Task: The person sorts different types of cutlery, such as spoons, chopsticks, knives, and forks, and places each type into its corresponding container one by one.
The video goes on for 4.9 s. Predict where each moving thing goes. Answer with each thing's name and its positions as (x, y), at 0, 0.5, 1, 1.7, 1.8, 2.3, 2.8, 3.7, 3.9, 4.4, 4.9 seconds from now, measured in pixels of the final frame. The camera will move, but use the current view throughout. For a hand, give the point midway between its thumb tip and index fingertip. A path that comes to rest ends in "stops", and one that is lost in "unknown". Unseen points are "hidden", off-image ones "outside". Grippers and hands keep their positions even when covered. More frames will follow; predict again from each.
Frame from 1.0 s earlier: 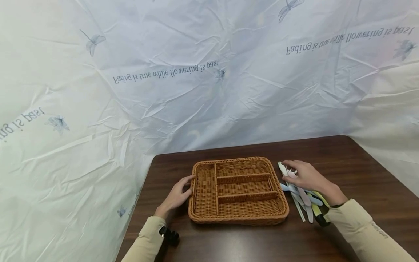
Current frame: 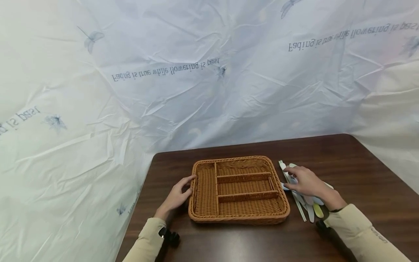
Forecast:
pink plastic fork: (304, 196) (304, 196) (301, 190) (301, 189) (301, 189) (298, 185) (289, 174) (275, 170) (272, 170) (263, 175) (258, 180)
right hand: (287, 179) (293, 179) (297, 181) (298, 181) (298, 181) (293, 174) (288, 168) (273, 167) (270, 170) (263, 176) (258, 181)

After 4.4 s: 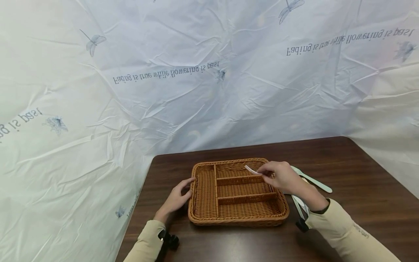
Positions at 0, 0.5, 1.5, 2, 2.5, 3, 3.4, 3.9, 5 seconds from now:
pink plastic fork: (263, 176) (258, 181) (253, 192) (250, 198) (250, 202) (251, 202) (251, 202) (252, 207) (252, 207)
right hand: (262, 177) (257, 182) (251, 194) (249, 201) (248, 203) (248, 204) (249, 204) (249, 202) (259, 186)

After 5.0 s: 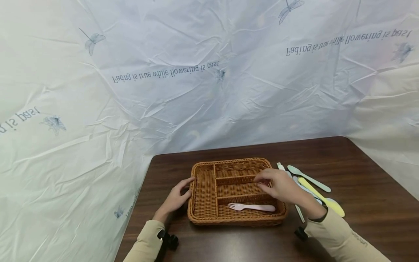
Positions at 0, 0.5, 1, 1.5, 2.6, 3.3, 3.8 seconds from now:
right hand: (259, 186) (267, 175) (276, 173) (283, 172) (291, 172) (300, 176) (303, 177)

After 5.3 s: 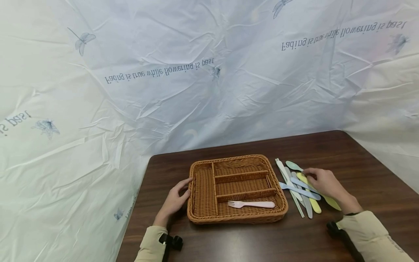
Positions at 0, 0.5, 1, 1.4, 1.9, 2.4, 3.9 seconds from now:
yellow plastic fork: (312, 201) (308, 192) (309, 191) (310, 191) (311, 191) (311, 188) (305, 182)
right hand: (309, 176) (307, 179) (304, 180) (304, 179) (305, 178) (303, 175) (294, 169)

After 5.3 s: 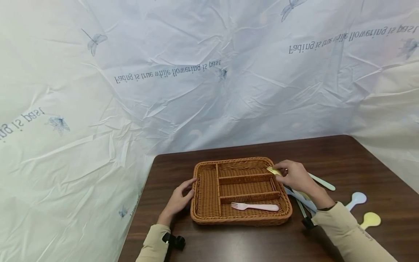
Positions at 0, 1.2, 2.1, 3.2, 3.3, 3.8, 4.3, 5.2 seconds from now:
yellow plastic fork: (289, 184) (274, 186) (266, 189) (261, 192) (261, 192) (259, 195) (259, 199) (256, 214)
right hand: (278, 174) (261, 177) (253, 181) (247, 186) (247, 187) (245, 190) (245, 196) (247, 196)

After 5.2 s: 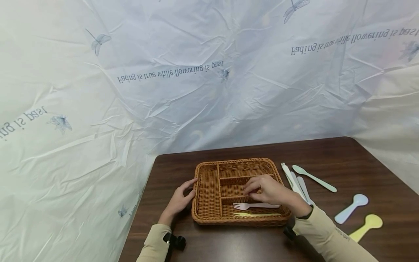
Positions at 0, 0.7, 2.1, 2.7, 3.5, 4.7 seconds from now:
right hand: (249, 197) (250, 194) (264, 183) (268, 181) (273, 178) (287, 177)

